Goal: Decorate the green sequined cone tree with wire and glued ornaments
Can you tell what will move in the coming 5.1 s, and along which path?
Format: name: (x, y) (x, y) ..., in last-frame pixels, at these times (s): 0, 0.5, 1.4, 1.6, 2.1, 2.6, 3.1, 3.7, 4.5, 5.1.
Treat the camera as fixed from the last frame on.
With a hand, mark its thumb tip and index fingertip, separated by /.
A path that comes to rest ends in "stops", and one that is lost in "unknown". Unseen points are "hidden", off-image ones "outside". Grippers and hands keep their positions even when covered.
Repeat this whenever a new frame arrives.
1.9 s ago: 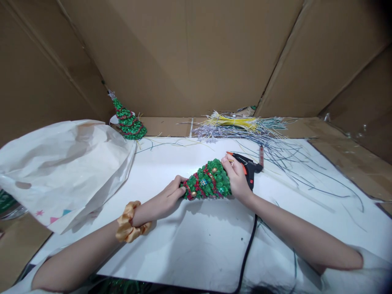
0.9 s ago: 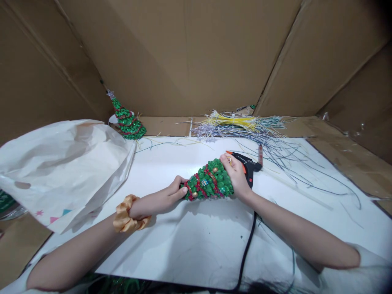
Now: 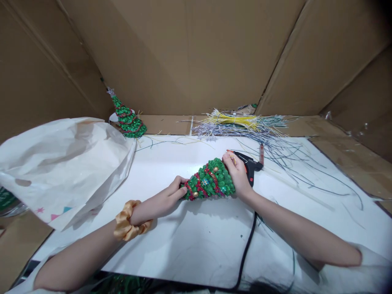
thin yellow wire: hidden hidden (235, 161) (235, 162) (236, 162) (234, 162) (234, 164) (240, 167) (232, 164) (236, 165)
left hand: (188, 186)/(191, 188) (189, 187)/(191, 186) (188, 189)/(192, 187) (189, 189)/(192, 187) (189, 191)/(191, 187) (186, 189)/(191, 184) (186, 192)/(191, 186) (185, 192)/(189, 186) (187, 193)/(190, 188) (187, 195)/(189, 188)
right hand: (224, 153)/(227, 165) (226, 154)/(229, 167) (226, 156)/(227, 168) (226, 157)/(226, 168) (227, 157)/(227, 168) (225, 157)/(227, 170) (225, 157)/(228, 170) (231, 162)/(231, 174) (236, 152)/(236, 162) unknown

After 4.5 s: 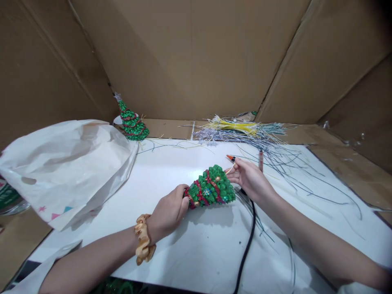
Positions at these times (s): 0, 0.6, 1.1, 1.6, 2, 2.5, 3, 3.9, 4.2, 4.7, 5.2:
green sequined cone tree: (211, 188) (211, 190) (210, 192) (209, 196) (209, 198) (209, 199) (208, 198) (206, 198) (205, 197) stops
thin yellow wire: (232, 169) (235, 170) (240, 171) (238, 172) (237, 177) (239, 175) (240, 175) (242, 181) (241, 181) (245, 187) (244, 189)
left hand: (187, 196)/(189, 192) (186, 198)/(189, 192) (186, 199)/(190, 194) (185, 201)/(189, 195) (185, 204)/(190, 198) (185, 202)/(190, 196) (186, 205)/(190, 196) (185, 202)/(189, 193) stops

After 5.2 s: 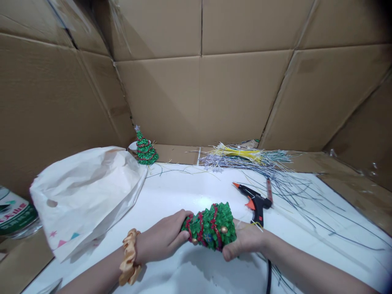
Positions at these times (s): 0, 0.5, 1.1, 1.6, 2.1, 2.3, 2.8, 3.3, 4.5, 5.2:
green sequined cone tree: (211, 227) (210, 227) (210, 227) (211, 230) (209, 230) (209, 231) (210, 230) (210, 230) (202, 215) (188, 189)
thin yellow wire: (252, 223) (251, 225) (250, 228) (250, 232) (249, 245) (247, 249) (245, 256) (242, 267) (233, 249) (212, 211)
left hand: (190, 234)/(195, 223) (189, 231)/(196, 218) (188, 230)/(196, 218) (188, 233)/(196, 219) (188, 232)/(196, 215) (188, 231)/(196, 215) (187, 229)/(195, 213) (188, 234)/(195, 211) (182, 220)/(187, 201) (173, 209)/(172, 191)
right hand: (226, 262)/(203, 236) (224, 266)/(200, 235) (222, 272)/(198, 232) (222, 273)/(195, 243) (222, 292)/(195, 254) outside/(193, 251) outside/(193, 250) outside/(195, 252) (239, 198)/(237, 200) (240, 215)/(240, 221)

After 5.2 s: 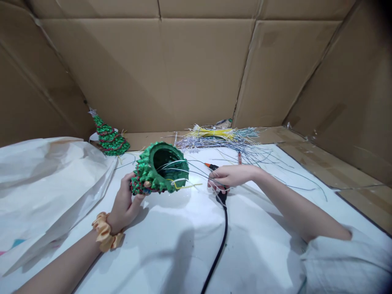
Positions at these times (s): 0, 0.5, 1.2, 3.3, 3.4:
green sequined cone tree: (159, 170) (172, 183) (177, 200) (181, 212) (181, 213)
thin yellow wire: (186, 186) (208, 196) (212, 230) hidden hidden
left hand: (143, 192)/(141, 174) (151, 197)/(152, 177) (155, 209)/(158, 186) (157, 221)/(162, 192) (158, 222)/(161, 193)
right hand: (210, 184)/(212, 190) (230, 182)/(219, 177) (235, 157)/(233, 157) (156, 146)/(153, 145) (163, 120)/(156, 119)

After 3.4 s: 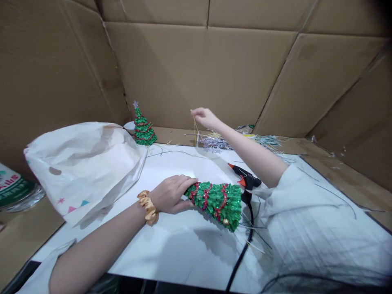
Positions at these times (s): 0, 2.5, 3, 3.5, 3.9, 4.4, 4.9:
green sequined cone tree: (216, 203) (222, 211) (224, 213) (221, 207) (220, 205) stops
thin yellow wire: (195, 128) hidden hidden (265, 250) (265, 251) (266, 249) (268, 247)
left hand: (194, 207)/(198, 182) (194, 206)/(200, 180) (198, 213)/(204, 184) stops

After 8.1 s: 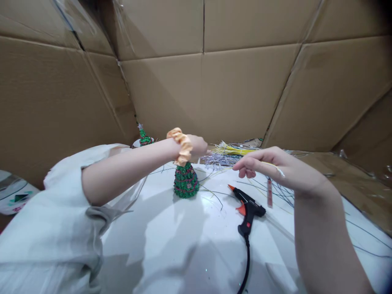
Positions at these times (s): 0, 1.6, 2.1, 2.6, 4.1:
green sequined cone tree: (186, 180) (178, 178) (170, 176) hidden hidden
thin yellow wire: (277, 170) (191, 155) (197, 144) (222, 185) (196, 185)
left hand: (204, 127)/(209, 137) (164, 179)/(164, 188) (157, 171)/(168, 167) unknown
right hand: (243, 163)/(235, 172) (175, 153)/(182, 153) (189, 147)/(197, 152) (216, 213)/(209, 158) (206, 184)/(202, 188)

